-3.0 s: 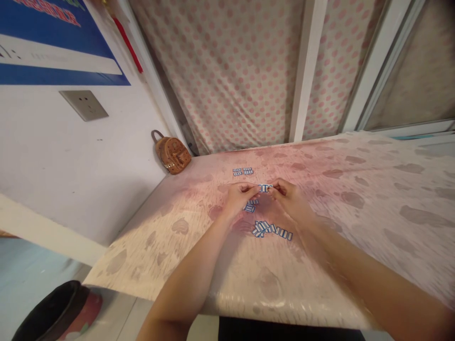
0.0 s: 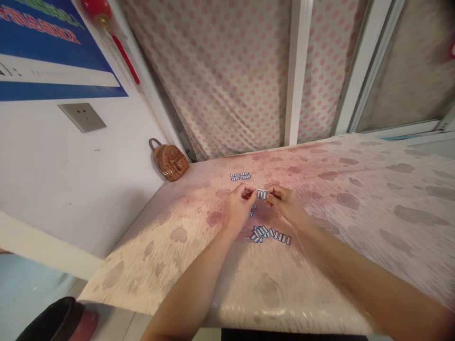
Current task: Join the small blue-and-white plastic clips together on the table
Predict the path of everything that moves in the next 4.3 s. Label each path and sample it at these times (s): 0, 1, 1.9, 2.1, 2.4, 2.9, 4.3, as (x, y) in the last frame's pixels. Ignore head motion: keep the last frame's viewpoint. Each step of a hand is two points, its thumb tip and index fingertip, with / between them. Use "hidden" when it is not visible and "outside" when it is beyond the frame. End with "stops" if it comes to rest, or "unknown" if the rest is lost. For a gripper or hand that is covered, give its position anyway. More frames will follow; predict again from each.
blue-and-white clip strip: (247, 213) (247, 213) (247, 213) (247, 213) (248, 212) (243, 209) (244, 192)
left hand: (257, 192)/(255, 194) (259, 190)/(261, 192) (256, 191)/(256, 196) (250, 200)/(245, 203) (248, 216)/(243, 210) (244, 211)/(236, 211) (243, 194)/(239, 194)

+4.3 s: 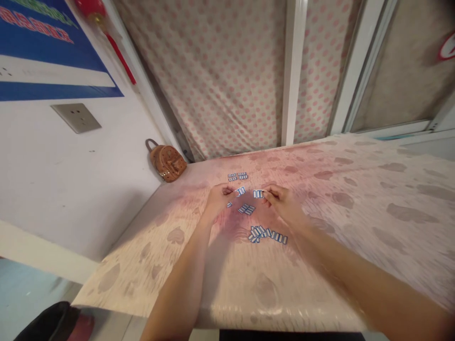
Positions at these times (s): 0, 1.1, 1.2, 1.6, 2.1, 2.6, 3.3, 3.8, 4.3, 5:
blue-and-white clip strip: (247, 207) (247, 207) (247, 207) (247, 207) (247, 207) (247, 207) (247, 207) (240, 195) (244, 189) (248, 193)
left hand: (241, 193)/(237, 193) (258, 199)/(253, 200) (257, 198)/(252, 199) (255, 196)/(251, 198) (254, 193)/(252, 196) (230, 196)/(230, 198) (240, 207)/(238, 203) (243, 200)/(239, 200) (246, 193)/(245, 190) (258, 195)/(249, 194)

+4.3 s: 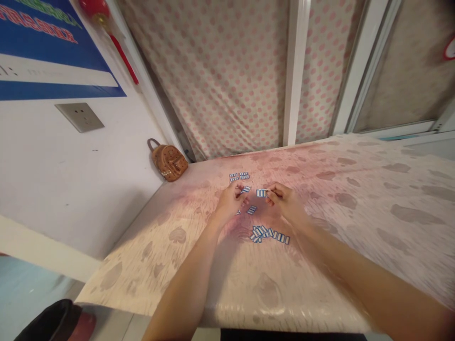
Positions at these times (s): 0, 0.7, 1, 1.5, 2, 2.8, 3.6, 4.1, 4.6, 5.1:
stack of blue-and-white clips: (261, 193) (261, 194) (260, 197) (258, 196) (258, 196) (259, 196) (236, 183) stops
blue-and-white clip strip: (246, 189) (250, 193) (255, 196) hidden hidden hidden hidden hidden hidden hidden
left hand: (248, 194)/(247, 191) (260, 195)/(251, 195) (264, 199)/(252, 202) (262, 197)/(250, 201) (264, 197)/(254, 199) (256, 195)/(252, 196) (235, 184)/(232, 185) (233, 185)/(228, 185) (253, 211)/(248, 209) (261, 235)/(257, 226)
right hand: (267, 192)/(268, 196) (266, 193)/(266, 197) (265, 194)/(266, 198) (264, 196)/(263, 199) (263, 196)/(263, 199) (262, 195)/(264, 201) (262, 197)/(262, 202) (262, 198)/(263, 204) (272, 190)/(270, 194) (271, 193)/(268, 196)

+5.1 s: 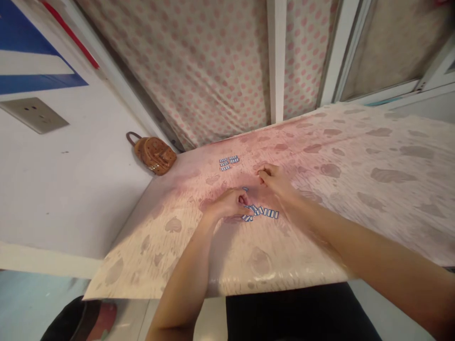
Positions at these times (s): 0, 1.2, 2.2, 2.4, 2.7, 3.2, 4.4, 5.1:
stack of blue-and-white clips: hidden (246, 191) (246, 190) (248, 189) (248, 180) stops
left hand: (252, 214)/(248, 206) (248, 186)/(240, 186) (245, 196)/(240, 193) (246, 192)/(243, 190) (247, 184)/(245, 184) (242, 179)/(243, 181) (246, 180)/(245, 182) (246, 178)/(246, 183)
right hand: (259, 173)/(257, 177) (255, 180)/(255, 179) (257, 179)/(254, 180) (253, 185)/(251, 184) (254, 180)/(254, 183) (252, 180)/(253, 181) stops

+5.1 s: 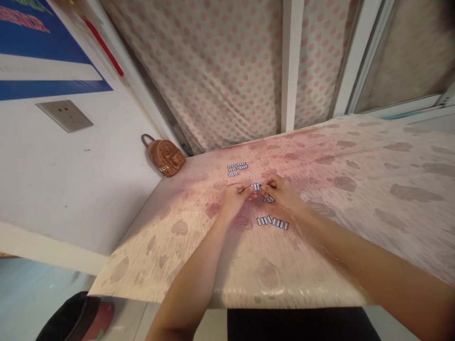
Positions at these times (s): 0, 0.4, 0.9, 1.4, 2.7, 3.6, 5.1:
stack of blue-and-white clips: (257, 188) (256, 188) (258, 185) (258, 185) (258, 185) (257, 185) (248, 184)
blue-and-white clip strip: hidden hidden (237, 199) (241, 189) hidden hidden hidden
left hand: (256, 186)/(256, 190) (256, 186)/(257, 190) (238, 202)/(238, 197) (239, 187)/(238, 187) (259, 186)/(258, 186) (254, 185)/(255, 186) (244, 182)/(245, 184)
right hand: (262, 186)/(265, 187) (260, 187)/(261, 189) (263, 185)/(266, 187) (263, 184)/(265, 187) (262, 185)/(264, 188) (260, 189)/(253, 184) (266, 221)/(266, 221)

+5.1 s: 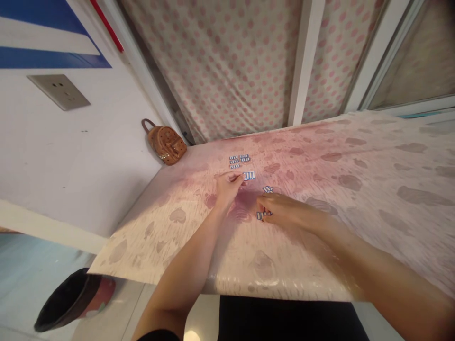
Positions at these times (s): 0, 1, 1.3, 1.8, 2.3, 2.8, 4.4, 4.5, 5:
stack of blue-and-white clips: (250, 176) (253, 175) (257, 175) (261, 176) (261, 177) (258, 175) (247, 174) (246, 175) (246, 162)
blue-and-white clip strip: (264, 215) (269, 170) (266, 173) hidden hidden hidden hidden hidden hidden
left hand: (245, 175)/(246, 176) (248, 174)/(249, 175) (251, 175)/(252, 175) (255, 176)/(256, 176) (256, 176)/(257, 177) (253, 176)/(254, 176) (243, 175)/(244, 176) (242, 177)/(243, 177) (244, 163)/(241, 163)
right hand: (264, 214)/(265, 214) (270, 172)/(269, 177) (266, 177)/(265, 181) (265, 179)/(269, 186) (265, 179)/(269, 183) (262, 182)/(256, 169) (276, 210)/(266, 209) (274, 207)/(265, 203) (267, 195)/(265, 196)

